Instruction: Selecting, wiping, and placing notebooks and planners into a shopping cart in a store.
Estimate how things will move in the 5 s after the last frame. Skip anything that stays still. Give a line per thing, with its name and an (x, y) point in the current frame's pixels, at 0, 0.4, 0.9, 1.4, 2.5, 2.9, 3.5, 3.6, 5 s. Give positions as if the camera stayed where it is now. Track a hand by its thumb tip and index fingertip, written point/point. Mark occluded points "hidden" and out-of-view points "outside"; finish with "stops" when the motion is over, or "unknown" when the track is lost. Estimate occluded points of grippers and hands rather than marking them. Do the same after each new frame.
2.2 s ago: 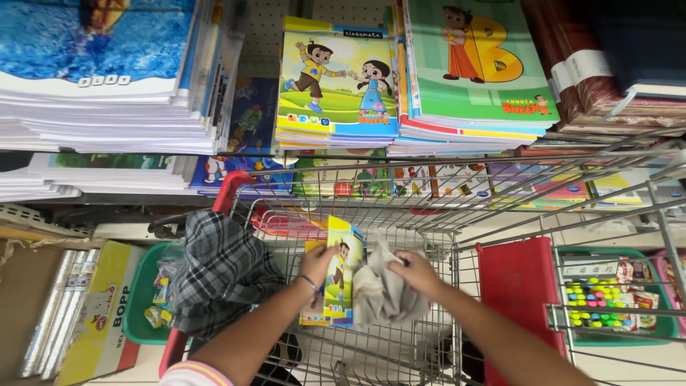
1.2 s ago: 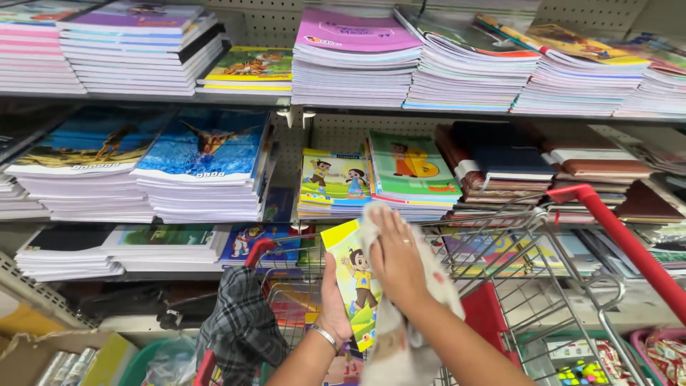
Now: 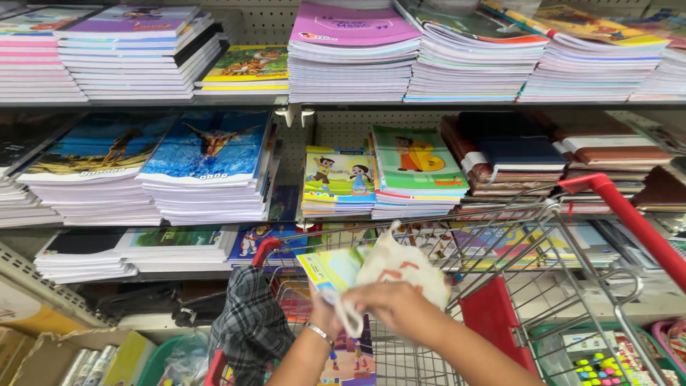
yellow-green cartoon notebook: (338, 277) (363, 288) (362, 303) (374, 296) (390, 316) (399, 321) (414, 321) (412, 331) (400, 309)
off-white patterned wiping cloth: (399, 273) (395, 293) (411, 314) (401, 325) (442, 289) (427, 303) (441, 295) (444, 298) (456, 314)
left hand: (306, 265)/(351, 257) (349, 272)/(376, 263) (334, 294)/(349, 273) (377, 298)/(383, 278) (384, 323)/(396, 279) (401, 312)/(408, 304) (407, 327)/(418, 295) (402, 324)/(421, 314) (388, 306)/(390, 299)
right hand: (371, 303)/(352, 290) (397, 284)/(387, 266) (386, 260)/(391, 228) (352, 307)/(337, 277) (394, 255)/(393, 254) (397, 262)/(404, 278) (430, 247)/(424, 268) (402, 256)/(402, 277) (433, 267)/(442, 251)

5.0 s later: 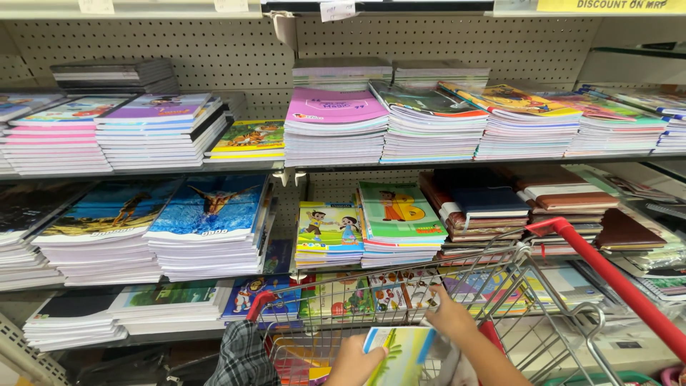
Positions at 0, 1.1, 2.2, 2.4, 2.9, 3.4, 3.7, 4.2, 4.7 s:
yellow-green cartoon notebook: (397, 357) (335, 289) (317, 240) (318, 229) (313, 221) (327, 233) stops
purple cartoon notebook: (318, 377) (318, 377) (318, 377) (318, 377) (318, 377) (318, 377) (318, 377) (336, 330) (339, 316)
off-white patterned wiping cloth: (452, 359) (375, 368) (353, 326) (354, 323) (366, 314) outside outside outside outside
left hand: (382, 351)/(384, 345) (333, 320)/(303, 295) (297, 267)/(279, 257) (299, 259)/(283, 253) (299, 248)/(282, 245) (346, 355)/(344, 343) outside outside outside
right hand: (425, 311)/(432, 295) (349, 312)/(343, 313) (342, 260)/(336, 264) (345, 255)/(343, 264) (342, 246)/(346, 271) outside/(409, 373) outside outside outside

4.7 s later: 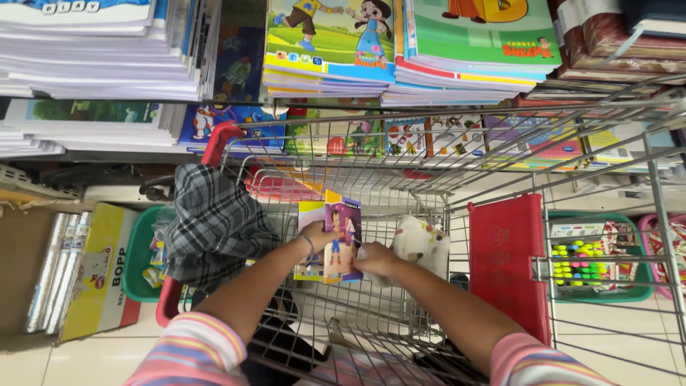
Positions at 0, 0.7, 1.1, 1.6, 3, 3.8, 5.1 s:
purple cartoon notebook: (342, 238) (376, 232) (379, 217) (415, 265) (324, 233) (412, 342) outside
off-white patterned wiping cloth: (416, 249) (430, 213) (439, 224) (427, 271) (415, 229) (374, 296) (460, 272)
left hand: (338, 233)/(336, 233) (320, 136)/(384, 142) (299, 125)/(382, 109) (336, 141)/(413, 148) (319, 127)/(374, 130) (357, 174)/(384, 156) (415, 200)/(423, 193)
right hand: (354, 263)/(357, 256) (402, 159)/(400, 136) (357, 267)/(342, 240) (403, 154)/(419, 106) (387, 209)/(359, 199) (333, 245)/(285, 231) (435, 149)/(430, 161)

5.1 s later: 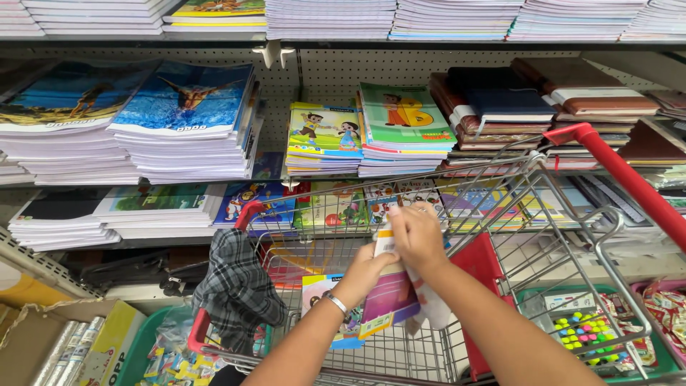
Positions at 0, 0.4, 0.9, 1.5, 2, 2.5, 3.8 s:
purple cartoon notebook: (388, 287) (404, 275) (411, 285) (405, 284) (417, 291) (409, 289) (368, 243)
off-white patterned wiping cloth: (429, 295) (440, 285) (439, 258) (449, 231) (460, 283) (435, 243) (437, 278)
left hand: (394, 256)/(401, 252) (387, 240)/(410, 237) (407, 278)/(408, 278) (404, 264)/(403, 269) (393, 254)/(411, 271) (413, 279)/(413, 283) (354, 226)/(353, 231)
right hand: (394, 209)/(395, 221) (419, 200)/(424, 218) (412, 201)/(416, 220) (395, 214)/(402, 232) (411, 211)/(425, 227) (403, 203)/(411, 222) (429, 208)/(439, 196)

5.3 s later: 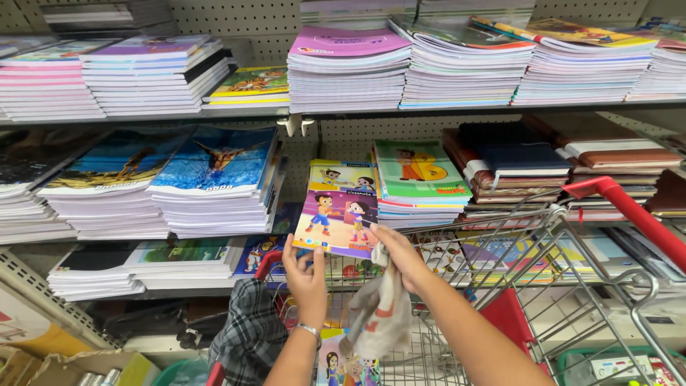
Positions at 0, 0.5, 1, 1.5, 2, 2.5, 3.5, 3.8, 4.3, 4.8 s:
purple cartoon notebook: (338, 222) (336, 193) (330, 183) stops
pastel notebook with three cartoon children: (346, 362) (346, 362) (346, 362) (346, 362) (347, 375) (363, 359) (367, 270) (378, 282) (398, 281) (366, 278)
off-white patterned wiping cloth: (377, 311) (412, 291) (390, 308) (410, 367) outside outside (378, 338) (407, 340) (377, 342) (400, 348)
left hand: (320, 251)/(292, 235) (325, 220)/(297, 212) (311, 219)/(301, 203) (347, 314)/(342, 303) outside/(327, 379) (357, 349)/(359, 351) (330, 262)/(373, 255) (349, 262)/(388, 251) (353, 278)/(359, 255) (341, 261)/(372, 251)
right hand: (374, 228)/(363, 234) (360, 252)/(364, 222) (356, 250)/(363, 209) (373, 341)/(375, 337) outside/(376, 380) (374, 378)/(381, 359) (359, 332)/(337, 305) (377, 269)/(376, 234) (351, 301)/(339, 264) (397, 256)/(413, 231)

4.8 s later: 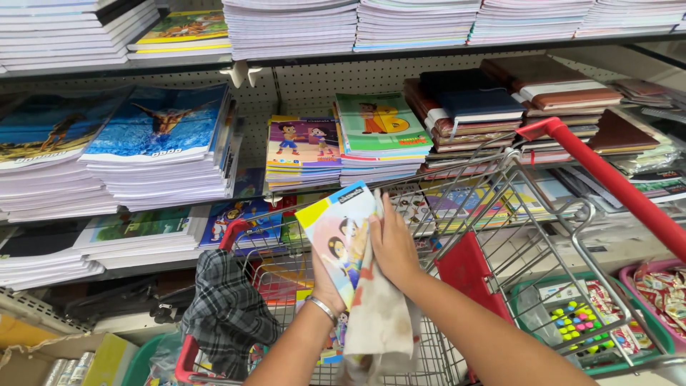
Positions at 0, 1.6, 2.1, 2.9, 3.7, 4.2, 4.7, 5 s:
pastel notebook with three cartoon children: (345, 242) (352, 275) (338, 275) (359, 279) (380, 280) (379, 287) (377, 277) (369, 261)
off-white patterned wiping cloth: (381, 306) (378, 322) (388, 309) (386, 316) (417, 292) (413, 280) (415, 270) (412, 282)
left hand: (318, 227)/(349, 215) (328, 251)/(330, 224) (330, 241)/(368, 234) (358, 247)/(372, 231) (372, 290)/(396, 254) (391, 270)/(399, 267) (382, 266)/(389, 257) (361, 251)/(376, 243)
right hand: (374, 218)/(389, 193) (328, 264)/(317, 234) (361, 227)/(362, 220) (344, 241)/(333, 222) (396, 197)/(397, 208) (381, 210)/(388, 227) (432, 190)/(420, 212) (420, 193)/(404, 213)

